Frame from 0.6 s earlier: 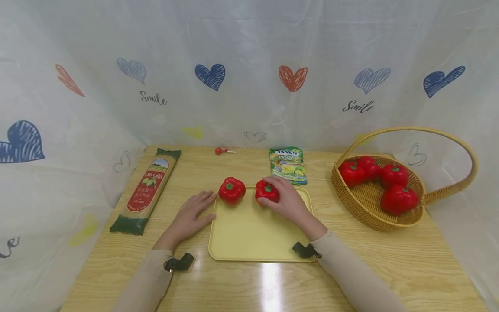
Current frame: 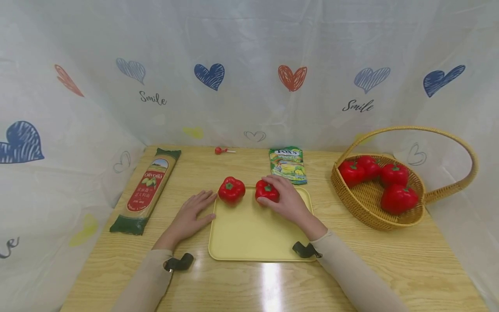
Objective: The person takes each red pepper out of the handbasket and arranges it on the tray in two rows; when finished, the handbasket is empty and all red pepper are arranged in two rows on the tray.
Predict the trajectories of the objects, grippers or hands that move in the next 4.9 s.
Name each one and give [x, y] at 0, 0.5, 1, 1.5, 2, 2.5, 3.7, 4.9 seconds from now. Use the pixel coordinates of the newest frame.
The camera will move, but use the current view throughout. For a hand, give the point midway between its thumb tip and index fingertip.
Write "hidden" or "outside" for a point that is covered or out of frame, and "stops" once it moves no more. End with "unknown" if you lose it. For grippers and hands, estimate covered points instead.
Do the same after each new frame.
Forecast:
right hand: [258, 191] [261, 190] [267, 189] [277, 190] [291, 187] [309, 183] [348, 171] [351, 166]

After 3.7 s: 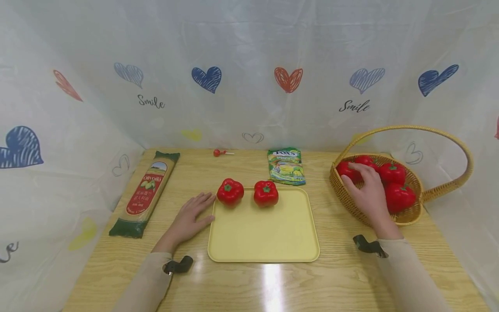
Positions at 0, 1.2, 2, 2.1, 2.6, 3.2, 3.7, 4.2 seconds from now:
red bell pepper: [347, 172] [349, 171] [356, 180] stops
right hand: [345, 171] [349, 166] [356, 178] [355, 180] [352, 178] [353, 178] stops

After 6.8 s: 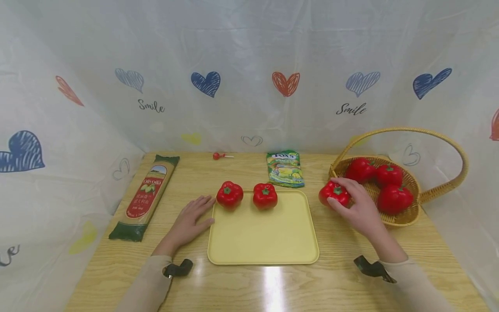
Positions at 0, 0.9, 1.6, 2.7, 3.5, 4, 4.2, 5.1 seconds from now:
red bell pepper: [334, 194] [316, 197] [303, 197] [296, 196] stops
right hand: [329, 191] [311, 194] [297, 194] [291, 192] [293, 192] [296, 192] [298, 192] [312, 192]

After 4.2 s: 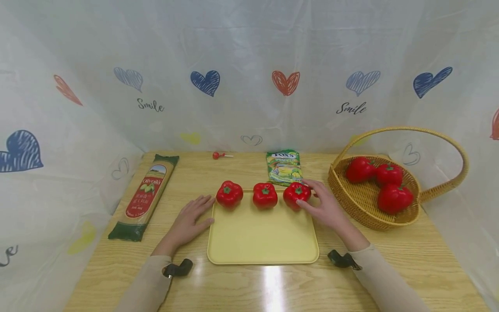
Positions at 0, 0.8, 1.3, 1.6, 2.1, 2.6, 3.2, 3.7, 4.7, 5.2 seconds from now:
right hand: [298, 191] [312, 192] [329, 191] [339, 190] [363, 187] [388, 184] [395, 184] [394, 183] [386, 193] [382, 193]

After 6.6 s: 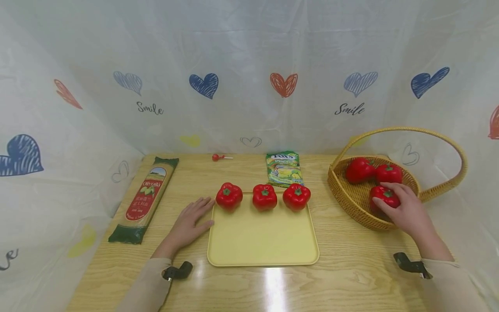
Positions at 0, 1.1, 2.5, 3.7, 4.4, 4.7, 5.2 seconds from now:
red bell pepper: [384, 199] [377, 197] [343, 209] [318, 219] [303, 223] [297, 223] [284, 224]
right hand: [378, 193] [371, 192] [336, 207] [309, 219] [294, 222] [286, 224] [273, 226]

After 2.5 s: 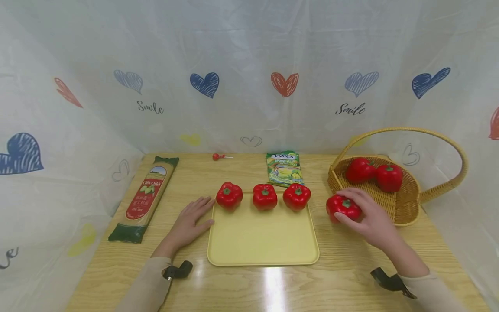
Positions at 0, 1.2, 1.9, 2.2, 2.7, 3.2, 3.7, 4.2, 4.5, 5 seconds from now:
red bell pepper: [343, 209] [318, 219] [303, 223] [297, 223] [284, 224] [272, 225] [261, 225] [250, 225] [243, 225] [233, 227]
right hand: [336, 207] [310, 219] [294, 222] [287, 224] [273, 226] [262, 226] [251, 227] [239, 227] [232, 228] [222, 229]

